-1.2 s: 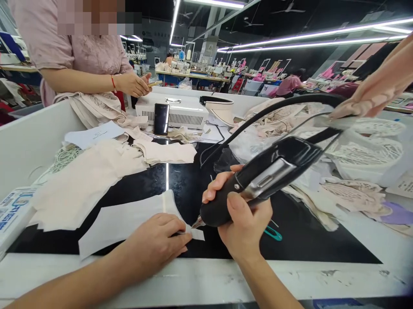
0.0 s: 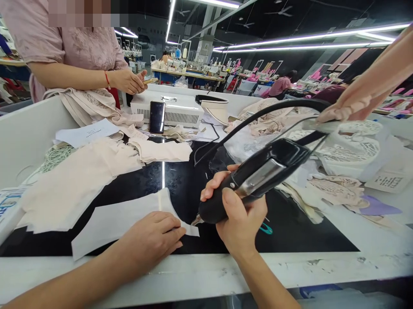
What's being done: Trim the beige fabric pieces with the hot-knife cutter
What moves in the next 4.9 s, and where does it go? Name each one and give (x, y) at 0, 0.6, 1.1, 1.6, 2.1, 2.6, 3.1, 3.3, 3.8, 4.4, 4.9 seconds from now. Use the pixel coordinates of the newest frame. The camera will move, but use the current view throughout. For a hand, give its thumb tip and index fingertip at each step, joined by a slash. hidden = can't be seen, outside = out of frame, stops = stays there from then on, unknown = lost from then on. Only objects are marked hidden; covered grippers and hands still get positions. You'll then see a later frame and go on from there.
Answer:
black hot-knife cutter: (256, 179) (252, 187) (260, 187) (265, 188) (263, 190) (248, 190) (252, 170) (245, 172) (235, 174) (220, 173) (232, 171)
beige fabric piece: (129, 220) (128, 219) (129, 219) (129, 218) (128, 219) (136, 212) (158, 223) (159, 239) (148, 240) stops
left hand: (184, 240)/(186, 235) (183, 239)/(185, 238) (182, 238)/(184, 238) (182, 239)/(183, 238) (183, 239)/(182, 238) (176, 219)/(176, 225) (161, 229)/(169, 233) (168, 219)/(175, 219) (172, 231)/(184, 210) (168, 235)/(186, 207) (170, 232)/(174, 218)
right hand: (220, 183)/(230, 171) (218, 196)/(224, 176) (225, 196)/(231, 176) (226, 195)/(234, 176) (227, 197)/(235, 178) (225, 191)/(230, 176) (228, 168)/(232, 163) (223, 171)/(227, 166) (211, 178)/(218, 176) (195, 178)/(207, 176) (210, 172)/(219, 169)

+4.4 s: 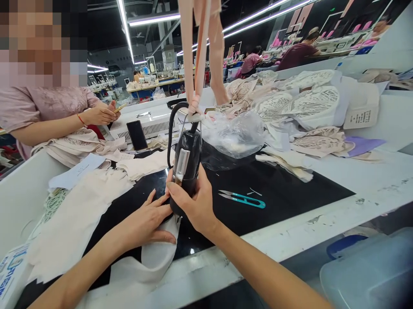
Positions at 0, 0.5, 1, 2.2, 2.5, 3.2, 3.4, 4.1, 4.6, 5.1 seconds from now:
black hot-knife cutter: (186, 170) (194, 164) (191, 165) (188, 179) (196, 173) (201, 170) (198, 173) (212, 175) (188, 156) (169, 157)
left hand: (174, 243)/(184, 210) (174, 240)/(175, 225) (175, 241)/(174, 225) (172, 244)/(187, 209) (172, 244)/(180, 221) (151, 245)/(168, 246) (146, 232)/(162, 227) (157, 226)/(167, 218) stops
right hand: (165, 182)/(178, 176) (175, 173)/(185, 167) (173, 175)/(182, 171) (167, 194)/(176, 186) (173, 188)/(182, 179) (177, 184)/(185, 175) (175, 189)/(183, 177) (188, 196)/(192, 173) (168, 170)/(176, 158) (151, 169)/(160, 159)

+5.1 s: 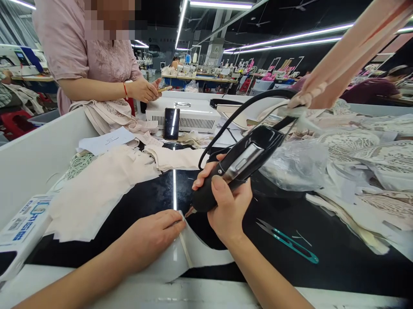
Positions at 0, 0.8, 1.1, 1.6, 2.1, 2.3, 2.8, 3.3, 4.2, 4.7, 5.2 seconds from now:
black hot-knife cutter: (237, 167) (251, 177) (249, 181) (274, 187) (264, 191) (259, 191) (299, 198) (340, 230) (297, 211) (278, 204) (264, 197)
beige fabric piece: (172, 256) (173, 257) (172, 258) (173, 259) (177, 261) (176, 260) (179, 262) (160, 248) (158, 247) (158, 247) (161, 241)
left hand: (175, 230)/(185, 225) (172, 229)/(184, 228) (172, 230)/(183, 228) (173, 231)/(185, 230) (179, 243)/(189, 243) (178, 244)/(190, 243) (181, 248)/(190, 246) (194, 263)/(203, 258) (187, 259)/(201, 261) (189, 259)/(204, 259) (191, 255)/(200, 254)
right hand: (208, 173)/(218, 164) (218, 181)/(228, 166) (215, 186)/(224, 173) (234, 192)/(241, 181) (222, 193)/(232, 190) (218, 196)/(228, 190) (246, 203)/(253, 192) (268, 232)/(276, 211) (241, 210)/(254, 202) (229, 204)/(242, 197) (228, 197)/(236, 183)

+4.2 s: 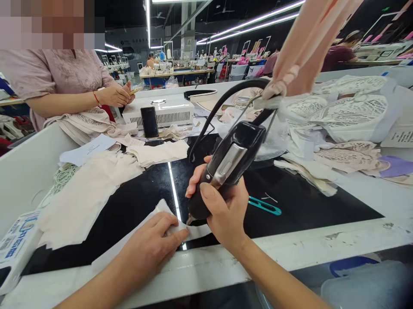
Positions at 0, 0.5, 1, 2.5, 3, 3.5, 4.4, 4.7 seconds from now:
black hot-knife cutter: (227, 168) (216, 167) (212, 165) (238, 128) stops
beige fabric piece: (145, 232) (144, 232) (148, 228) (156, 150) (160, 151) (158, 153) (161, 150) (161, 150)
left hand: (176, 238)/(189, 237) (177, 237)/(191, 234) (181, 235)/(188, 232) (144, 141)/(140, 139) (147, 148)/(143, 146) (144, 150)/(141, 149) (100, 174)/(95, 171) (107, 171)/(103, 167)
right hand: (194, 180)/(206, 171) (187, 177)/(198, 170) (188, 173)/(197, 161) (167, 137)/(170, 133) (173, 139)/(175, 136) (164, 153)/(166, 146) (150, 195)/(142, 198) (150, 201)/(141, 205)

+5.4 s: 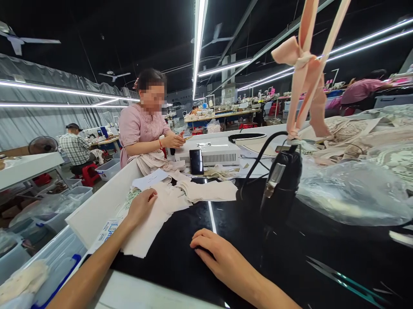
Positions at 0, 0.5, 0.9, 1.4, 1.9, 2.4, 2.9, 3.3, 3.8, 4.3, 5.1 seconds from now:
black hot-knife cutter: (281, 185) (281, 185) (281, 185) (281, 185) (281, 185) (281, 185) (281, 185) (281, 185) (281, 185) (300, 200) (356, 252)
beige fabric piece: (150, 220) (150, 220) (148, 220) (189, 230) (187, 235) (190, 222) (205, 252) (207, 259) (211, 258) stops
left hand: (159, 198)/(156, 194) (155, 197)/(152, 194) (159, 194)/(156, 200) (193, 210)/(185, 216) (199, 209)/(187, 220) (197, 207)/(191, 217) (217, 276)/(218, 267) (213, 282)/(221, 279) (230, 306)/(232, 293) (245, 307)/outside (241, 300)/outside
right hand: (199, 248)/(190, 252) (200, 248)/(192, 253) (197, 239)/(189, 238) (187, 235)/(186, 239) (186, 246)/(195, 251) (200, 234)/(207, 245) (225, 228)/(210, 222) (224, 241)/(212, 242) (268, 218)/(325, 176) (247, 207)/(273, 198) (267, 255)/(279, 215)

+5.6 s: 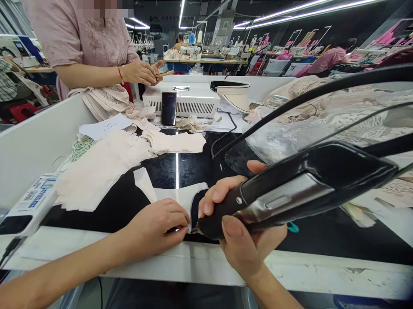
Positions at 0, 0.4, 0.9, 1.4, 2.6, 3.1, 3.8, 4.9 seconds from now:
black hot-knife cutter: (292, 189) (289, 189) (288, 188) (290, 188) (279, 182) (274, 184) (272, 191) (266, 161)
beige fabric piece: (169, 197) (169, 195) (169, 196) (168, 196) (167, 196) (167, 196) (168, 198) (163, 213)
left hand: (189, 224)/(191, 231) (190, 219)/(185, 223) (186, 222)/(191, 227) (180, 226)/(192, 227) (176, 223)/(190, 226) (175, 222)/(189, 227) (169, 220)/(188, 225) (202, 216)/(208, 212)
right hand: (226, 212)/(251, 167) (223, 210)/(250, 166) (219, 209)/(248, 166) (223, 210)/(251, 165) (224, 199)/(246, 168) (222, 194)/(240, 176) (215, 204)/(243, 179) (231, 164)/(253, 157)

